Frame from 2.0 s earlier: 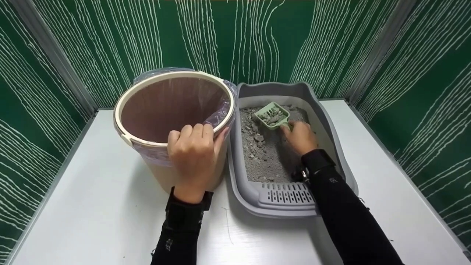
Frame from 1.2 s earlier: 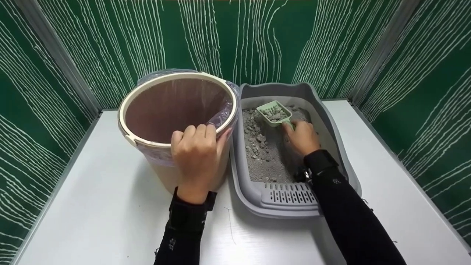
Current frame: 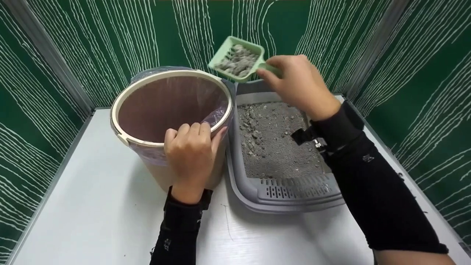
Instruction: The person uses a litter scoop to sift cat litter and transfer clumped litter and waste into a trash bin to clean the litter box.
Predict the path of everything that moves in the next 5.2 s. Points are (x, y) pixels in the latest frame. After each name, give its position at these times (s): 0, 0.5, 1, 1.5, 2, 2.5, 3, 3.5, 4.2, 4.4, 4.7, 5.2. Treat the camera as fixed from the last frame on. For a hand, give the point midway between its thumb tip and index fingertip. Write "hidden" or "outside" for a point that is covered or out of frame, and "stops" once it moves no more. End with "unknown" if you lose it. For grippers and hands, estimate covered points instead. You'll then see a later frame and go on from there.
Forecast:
green plastic litter scoop: (238, 60) (198, 90) (190, 98) (260, 31) (269, 153) (267, 163) (254, 146) (254, 139) (255, 130) (257, 122) (261, 111) (263, 110)
right hand: (268, 73) (232, 98) (226, 102) (287, 60) (298, 147) (287, 157) (282, 145) (271, 146) (272, 134) (275, 129) (281, 121) (283, 120)

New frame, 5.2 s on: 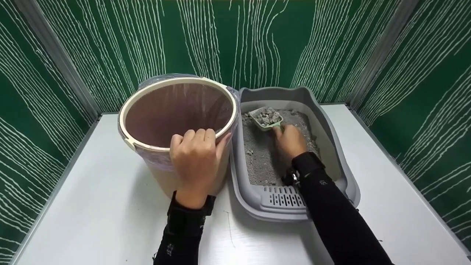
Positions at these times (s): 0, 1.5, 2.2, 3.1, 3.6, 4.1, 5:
green plastic litter scoop: (266, 119) (266, 116) (267, 115) (265, 116) (266, 118) (268, 117) (223, 80)
right hand: (286, 129) (288, 129) (287, 127) (286, 127) (287, 126) (289, 124) (256, 83)

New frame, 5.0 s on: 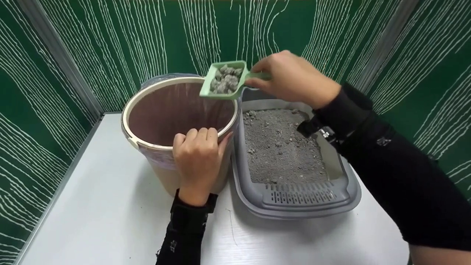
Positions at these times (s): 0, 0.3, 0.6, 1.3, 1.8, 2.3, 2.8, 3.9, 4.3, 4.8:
green plastic litter scoop: (225, 80) (213, 95) (206, 93) (241, 144) (260, 173) (251, 157) hidden (252, 132) (257, 117) (259, 114)
right hand: (257, 83) (248, 98) (240, 96) unknown

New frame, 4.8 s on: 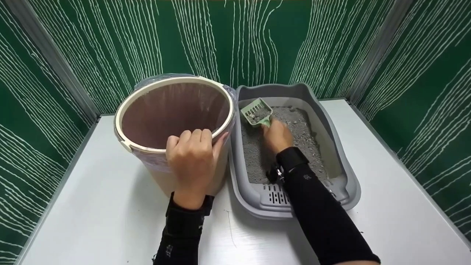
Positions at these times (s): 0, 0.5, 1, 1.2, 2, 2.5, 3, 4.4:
green plastic litter scoop: (257, 113) (257, 113) (257, 111) (257, 113) (257, 111) (255, 110) (255, 109) (201, 90)
right hand: (275, 122) (275, 124) (277, 124) (277, 124) (276, 122) (275, 123) (276, 123) (239, 93)

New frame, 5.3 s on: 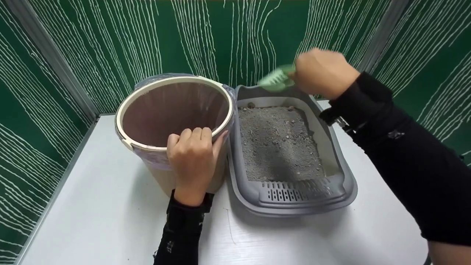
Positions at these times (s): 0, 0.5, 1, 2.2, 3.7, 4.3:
green plastic litter scoop: (277, 79) (288, 118) (296, 146) (296, 134) (294, 110) (290, 111)

